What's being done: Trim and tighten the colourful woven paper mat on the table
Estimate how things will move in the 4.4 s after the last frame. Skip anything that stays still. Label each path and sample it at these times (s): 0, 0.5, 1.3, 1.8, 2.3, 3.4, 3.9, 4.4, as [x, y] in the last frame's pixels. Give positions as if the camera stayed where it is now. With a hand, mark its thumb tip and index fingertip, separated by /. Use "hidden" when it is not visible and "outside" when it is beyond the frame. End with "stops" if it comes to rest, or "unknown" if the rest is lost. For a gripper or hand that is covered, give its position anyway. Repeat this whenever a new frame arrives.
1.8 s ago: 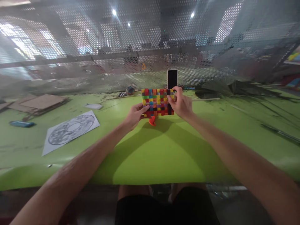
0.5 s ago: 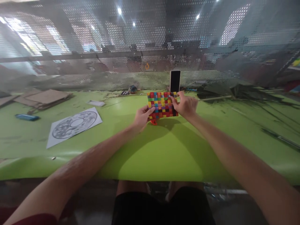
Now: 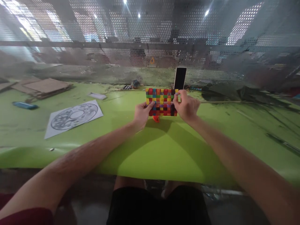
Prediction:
colourful woven paper mat: [162, 102] [163, 102] [163, 102] [164, 104] [164, 104] [160, 104] [159, 99] [155, 99]
long thin wooden stick: [190, 103] [190, 104] hidden hidden hidden [184, 96] [182, 99] [183, 96]
right hand: [177, 95]/[178, 94] [177, 96]/[177, 94] [178, 98]/[177, 93] [175, 98]/[176, 98] [177, 99]/[176, 99] [180, 97]/[181, 101] [172, 97]/[178, 105] [178, 99]/[181, 102]

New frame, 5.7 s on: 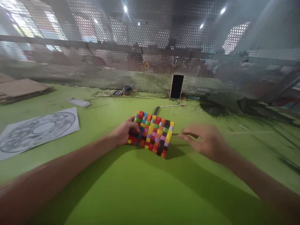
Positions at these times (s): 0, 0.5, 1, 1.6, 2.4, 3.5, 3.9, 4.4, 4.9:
colourful woven paper mat: [151, 133] [150, 134] [150, 133] [150, 135] [156, 138] [157, 141] [158, 142] [158, 129] [160, 133]
long thin wooden stick: [197, 134] [190, 139] [185, 139] [191, 138] [196, 142] [202, 143] [206, 147] [193, 133] [198, 136]
left hand: [139, 131]/[143, 120] [140, 133]/[140, 121] [140, 133]/[140, 122] [146, 135]/[146, 126] [152, 148]/[155, 143] [151, 150]/[156, 147] [152, 151]/[156, 147] [152, 134]/[155, 129] [157, 136]/[162, 136]
right hand: [181, 136]/[182, 138] [178, 140]/[180, 143] [180, 139]/[182, 143] [177, 141]/[175, 142] [172, 138]/[179, 119] [174, 141]/[174, 123] [172, 144]/[171, 123] [176, 132]/[180, 122] [172, 135]/[179, 126]

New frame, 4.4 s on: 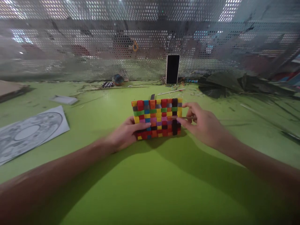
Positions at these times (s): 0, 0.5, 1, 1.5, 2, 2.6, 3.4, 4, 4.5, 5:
colourful woven paper mat: [157, 118] [161, 122] [162, 126] [162, 127] [162, 125] [162, 124] [161, 124] [155, 116] [159, 120] [159, 119]
long thin wooden stick: [196, 118] [202, 120] [203, 122] [202, 121] [201, 122] [200, 121] [200, 122] [190, 116] [192, 118] [183, 109]
left hand: [151, 124]/[154, 118] [158, 126]/[163, 125] [160, 139]/[160, 130] [160, 138]/[161, 129] [161, 138]/[161, 133] [160, 138]/[162, 129] [160, 139]/[163, 132] [151, 122]/[151, 121] [156, 127]/[158, 126] [160, 131]/[160, 124]
right hand: [177, 119]/[181, 108] [174, 123]/[180, 112] [169, 127]/[176, 107] [170, 126]/[176, 109] [169, 126]/[176, 109] [172, 126]/[178, 109] [168, 126]/[175, 108] [180, 114]/[183, 103] [179, 118]/[183, 103] [163, 120]/[171, 90]

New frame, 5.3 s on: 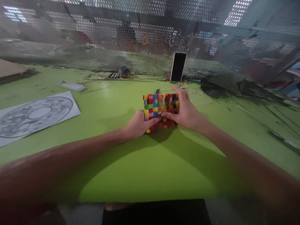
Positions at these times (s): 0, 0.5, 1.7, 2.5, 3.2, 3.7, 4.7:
colourful woven paper mat: [161, 111] [161, 112] [160, 107] stops
long thin wooden stick: [189, 105] [192, 108] [182, 106] stops
left hand: [162, 118]/[160, 118] [162, 119]/[160, 121] [160, 113]/[155, 115] [158, 111]/[158, 109] [155, 107]/[157, 105] [156, 110]/[159, 107] [158, 110]/[160, 109]
right hand: [161, 113]/[169, 86] [161, 114]/[168, 94] [174, 106]/[176, 99] [177, 105]/[175, 99] [177, 104]/[176, 103] [178, 103]/[178, 100] [175, 104]/[177, 91]

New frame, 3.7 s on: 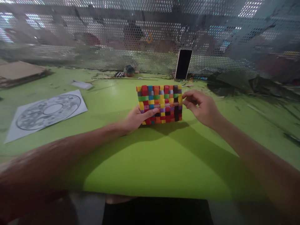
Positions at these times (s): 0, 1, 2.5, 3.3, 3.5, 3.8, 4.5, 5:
colourful woven paper mat: [161, 104] [162, 104] [166, 105] [165, 104] [165, 105] [164, 105] [163, 107] [156, 99]
left hand: [159, 109]/[162, 106] [161, 109]/[163, 108] [160, 108]/[157, 112] [154, 107]/[155, 110] [155, 107]/[156, 111] [158, 104]/[159, 108] [159, 106]/[161, 120] [149, 97]/[150, 99]
right hand: [181, 101]/[182, 99] [178, 103]/[181, 90] [181, 103]/[188, 110] [179, 102]/[182, 105] [179, 102]/[180, 98] [179, 102]/[179, 96] [178, 105]/[177, 92] [182, 102]/[183, 103]

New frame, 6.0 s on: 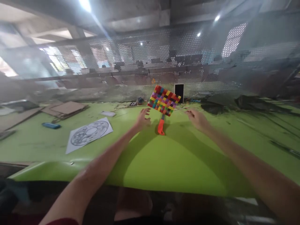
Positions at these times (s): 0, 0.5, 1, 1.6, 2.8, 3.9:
colourful woven paper mat: [164, 101] hidden hidden [150, 107] [154, 106] [152, 109]
long thin wooden stick: [184, 109] [170, 124] [177, 116] [174, 116] [176, 115] [174, 117]
right hand: [185, 113]/[184, 114] [173, 126]/[173, 129] [184, 116]/[185, 119] [182, 120]/[182, 124] [182, 119]/[179, 118] [181, 122]/[179, 123]

